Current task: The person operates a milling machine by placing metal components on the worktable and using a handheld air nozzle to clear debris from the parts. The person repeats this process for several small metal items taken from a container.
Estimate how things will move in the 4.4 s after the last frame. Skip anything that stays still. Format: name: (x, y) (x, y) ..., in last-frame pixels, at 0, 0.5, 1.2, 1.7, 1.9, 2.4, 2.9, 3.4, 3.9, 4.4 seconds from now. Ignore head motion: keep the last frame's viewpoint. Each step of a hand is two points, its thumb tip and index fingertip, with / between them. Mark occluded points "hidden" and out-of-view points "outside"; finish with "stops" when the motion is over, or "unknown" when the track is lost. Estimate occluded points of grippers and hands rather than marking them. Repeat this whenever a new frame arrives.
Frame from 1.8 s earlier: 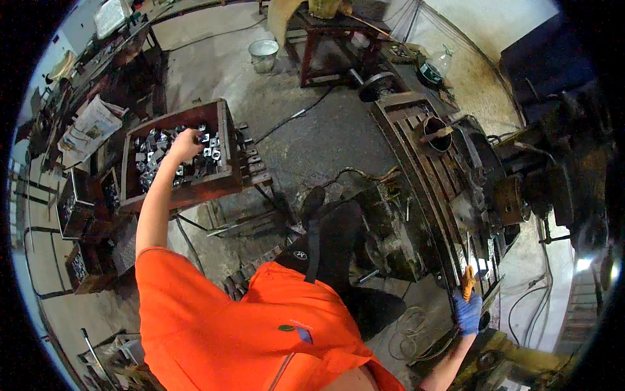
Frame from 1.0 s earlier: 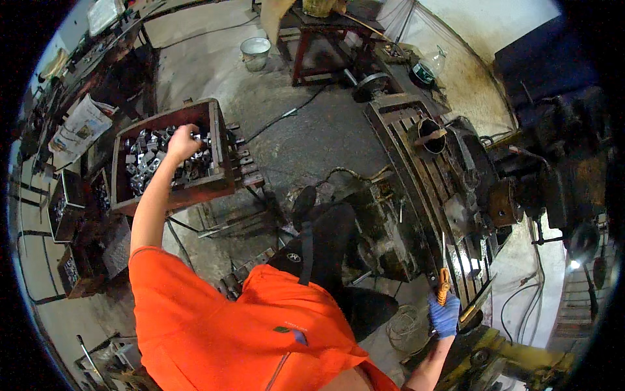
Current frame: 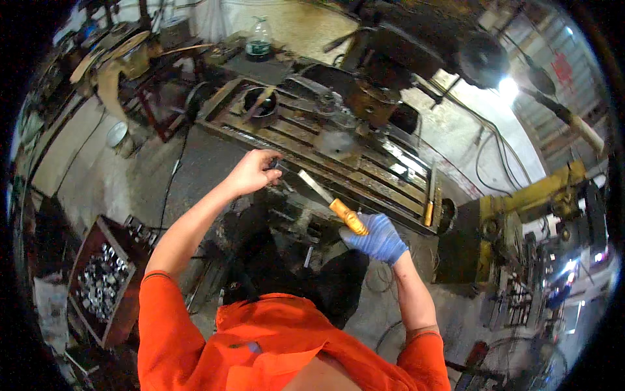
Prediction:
orange-handled screwdriver: (340, 208) (361, 198) (363, 208) stops
long machine feed lever: (567, 117) (567, 117) (567, 117) (567, 117) (567, 137) (517, 158) (510, 163) (500, 164) (496, 163) (510, 164)
small metal block: (274, 163) (312, 147) (352, 131) (347, 124) (352, 124) (350, 124) (356, 127) stops
left hand: (279, 174)/(284, 160) (346, 144)/(339, 135) (347, 139)/(346, 133) (347, 132)/(346, 121) (350, 132)/(347, 122) (348, 133)/(338, 124) (330, 134)/(331, 124) (306, 146)/(306, 137) (307, 143)/(307, 136) (295, 144)/(294, 136)
right hand: (344, 232)/(354, 227) (359, 210)/(365, 206) (389, 236)/(392, 233) (587, 172)/(587, 150) (603, 174)/(599, 153) (544, 220)/(527, 213) (536, 223)/(518, 211) (517, 223)/(499, 219) (510, 226)/(489, 224) (525, 222)/(508, 212)

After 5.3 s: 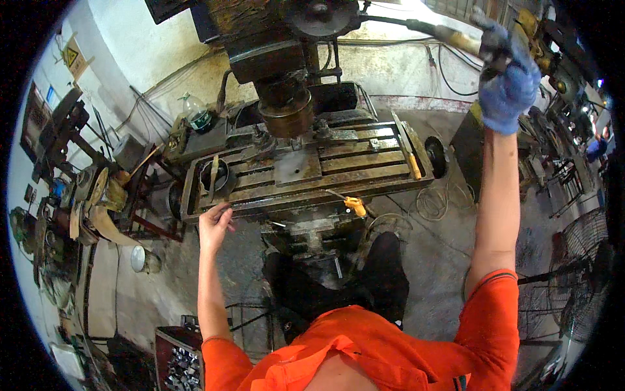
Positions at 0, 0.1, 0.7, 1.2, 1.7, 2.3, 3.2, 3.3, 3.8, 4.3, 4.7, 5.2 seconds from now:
orange-handled screwdriver: (352, 203) (352, 203) (349, 202) (398, 163) (310, 158) (337, 199) (316, 218) (333, 185) (352, 201) stops
long machine feed lever: (441, 34) (447, 16) outside outside outside outside outside outside outside outside outside (420, 10)
small metal block: hidden hidden hidden hidden hidden hidden (243, 241) (245, 233) (282, 186) (293, 152) (294, 142) (285, 146)
left hand: (230, 211)/(228, 205) (224, 214)/(222, 207) (164, 359)/(156, 360) (194, 358)/(188, 355) (200, 361)/(191, 359) (190, 364)/(186, 365) (239, 236)/(247, 227) (239, 227)/(250, 221) (283, 185)/(282, 184) (295, 160)/(294, 154) (298, 150)/(289, 145) (297, 148)/(289, 140)
right hand: (520, 55)/(500, 36) (524, 23)/(517, 6) (358, 216)/(357, 212) (378, 187)/(385, 173) (324, 169)/(339, 164) (356, 218)/(371, 209) (334, 238)/(342, 228) (345, 210)/(346, 203) (355, 212)/(363, 205) (397, 217)/(401, 212) (429, 181)/(431, 172) (493, 10)/outside

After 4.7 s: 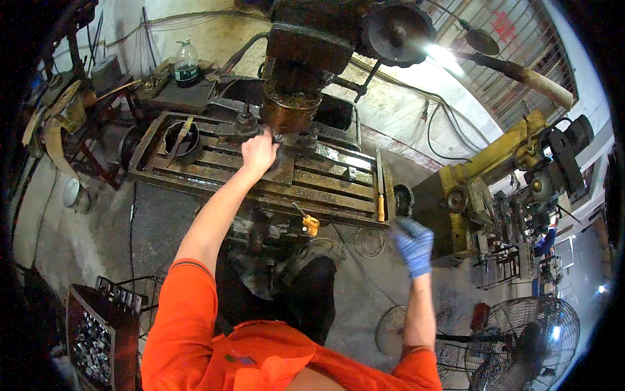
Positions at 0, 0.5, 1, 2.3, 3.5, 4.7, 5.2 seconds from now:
long machine feed lever: (519, 73) (498, 99) (454, 126) (457, 133) (438, 145) (467, 127) (494, 91)
wooden-handled oil brush: (181, 139) (181, 139) (181, 139) (255, 141) (268, 156) (276, 147) (267, 143)
left hand: (274, 146)/(268, 139) (275, 144)/(270, 133) (274, 145)/(269, 135) (250, 141)/(248, 138) (253, 166)/(254, 161) (259, 161)/(260, 153) (254, 153)/(254, 146)
right hand: (395, 229)/(399, 220) (541, 128)/(541, 111) (501, 200)/(479, 190) (499, 193)/(480, 187) (466, 206)/(448, 188) (517, 183)/(496, 164) (544, 120)/(537, 106)

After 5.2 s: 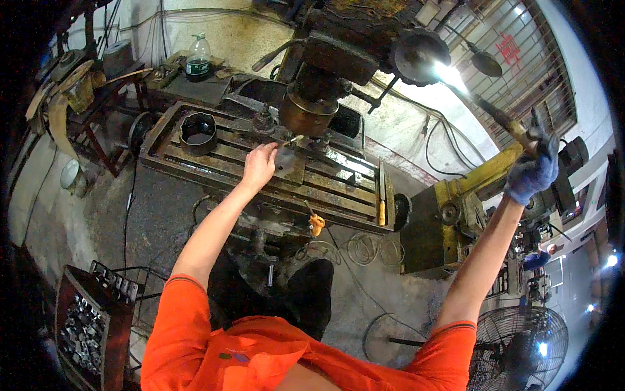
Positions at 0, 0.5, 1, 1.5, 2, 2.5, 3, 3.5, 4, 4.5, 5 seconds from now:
orange-handled screwdriver: (315, 221) (315, 221) (317, 220) (351, 197) (306, 162) (312, 180) (265, 262) (259, 261) (256, 261) (258, 263) (242, 275)
long machine feed lever: (500, 117) (524, 107) stops
wooden-handled oil brush: (286, 144) (226, 118) (201, 127) stops
small metal block: hidden hidden hidden hidden hidden hidden hidden hidden hidden (92, 287) (56, 273)
left hand: (274, 151)/(274, 145) (214, 134)/(215, 125) (191, 152)/(189, 132) (148, 183)/(147, 172) (146, 191)/(144, 179) (176, 203)/(174, 194) (225, 232)/(229, 225) (78, 283)/(75, 272) (99, 293)/(94, 284) (99, 294)/(93, 288) (49, 278)/(53, 273)
right hand: (541, 144)/(536, 132) (467, 201)/(470, 190) (306, 231)/(308, 227) (341, 220)/(356, 204) (310, 186)/(315, 184) (317, 201)/(325, 202) (278, 279)/(297, 276) (274, 278)/(275, 268) (277, 278)/(276, 264) (279, 281)/(278, 261) (264, 288)/(262, 271)

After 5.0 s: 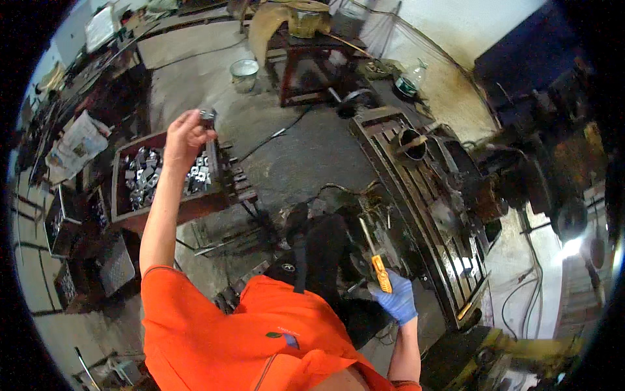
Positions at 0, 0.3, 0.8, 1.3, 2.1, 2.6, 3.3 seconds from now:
orange-handled screwdriver: (379, 266) (392, 252) (448, 268) (423, 270) (428, 274) stops
long machine feed lever: (596, 281) (596, 281) (596, 281) (596, 281) (596, 281) (560, 291) (556, 290)
small metal block: (207, 117) (336, 170) (440, 207) (442, 207) (449, 201) stops
left hand: (196, 112)/(202, 113) (335, 166)/(333, 163) (437, 209)/(441, 205) (436, 209)/(440, 205) (447, 206)/(450, 195) (449, 208)/(448, 199) (448, 208)/(443, 199)
right hand: (370, 287)/(376, 274) (379, 271)/(387, 268) (429, 277)/(430, 275) (409, 282)/(415, 286) (574, 329)/(582, 317) (551, 353)/(552, 335) (546, 346)/(541, 333)

